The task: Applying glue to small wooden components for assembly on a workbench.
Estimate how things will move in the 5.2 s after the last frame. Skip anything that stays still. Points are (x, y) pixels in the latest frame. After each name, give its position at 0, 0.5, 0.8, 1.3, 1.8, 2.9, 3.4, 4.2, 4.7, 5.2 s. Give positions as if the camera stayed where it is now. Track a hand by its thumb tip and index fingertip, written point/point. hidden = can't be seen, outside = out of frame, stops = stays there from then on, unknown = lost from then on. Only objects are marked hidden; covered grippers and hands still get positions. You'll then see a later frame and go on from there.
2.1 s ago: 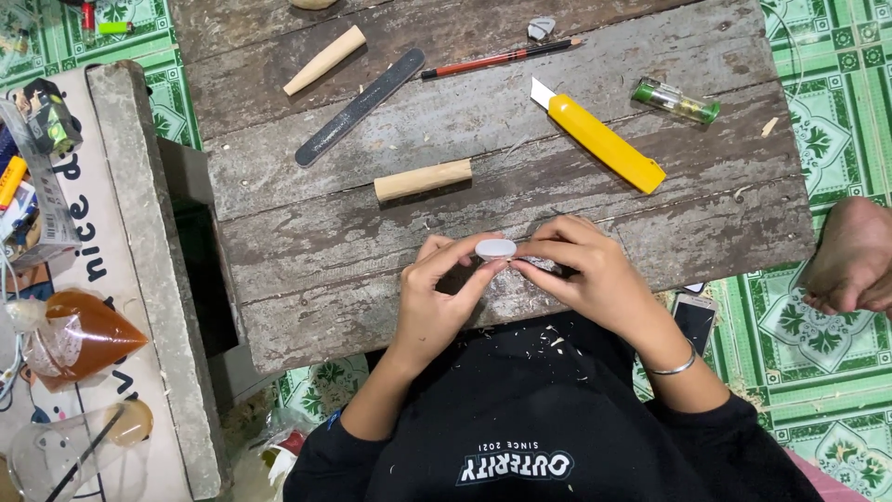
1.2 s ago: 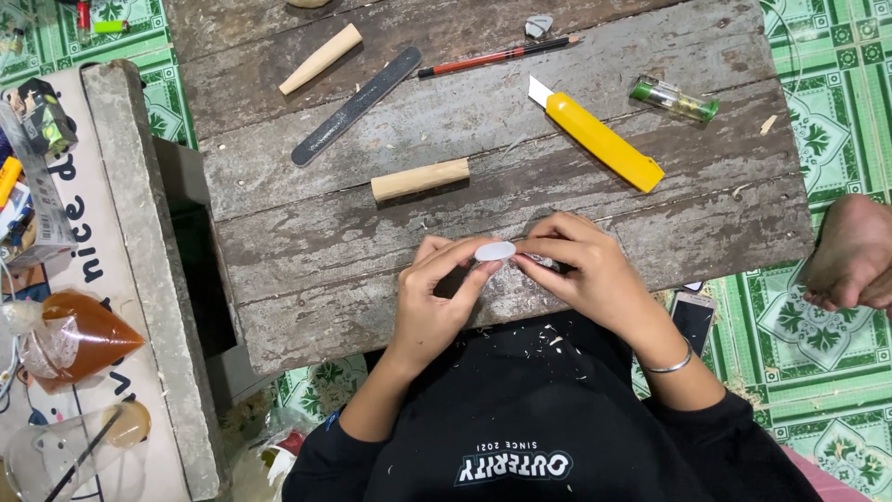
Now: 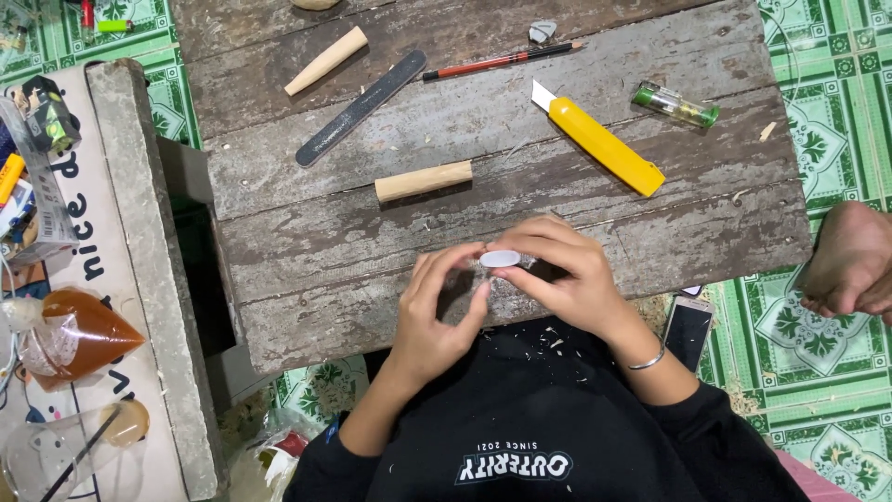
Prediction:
left hand: (482, 283)/(481, 249) (450, 292)/(453, 276) (449, 294)/(452, 279) (447, 294)/(451, 279) (445, 294)/(449, 278) (446, 295)/(452, 280) (446, 295)/(452, 280) (446, 295)/(453, 281) (466, 286)/(467, 257) (507, 280)/(510, 241)

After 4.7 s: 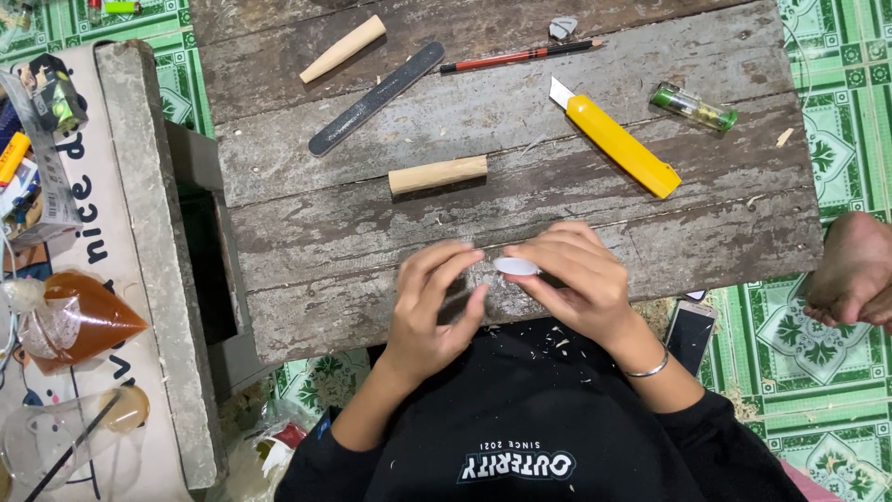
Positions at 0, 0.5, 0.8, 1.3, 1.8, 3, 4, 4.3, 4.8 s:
small wooden piece with white oval top: (516, 266) (516, 262) (515, 263) (511, 266) (512, 265) (515, 266) (508, 283) (514, 275) (513, 273)
left hand: (478, 283)/(480, 254) (520, 278)/(525, 238) (522, 275)/(526, 242) (525, 276)/(523, 242) (525, 277)/(523, 243) (530, 275)/(525, 242) (530, 290)/(536, 238) (533, 285)/(542, 241) (534, 282)/(538, 239)
right hand: (512, 267)/(511, 249) (516, 266)/(515, 249) (517, 266)/(517, 252) (514, 268)/(514, 256) (512, 270)/(513, 256) (514, 267)/(512, 248) (516, 286)/(507, 264) (520, 278)/(512, 258) (520, 275)/(512, 259)

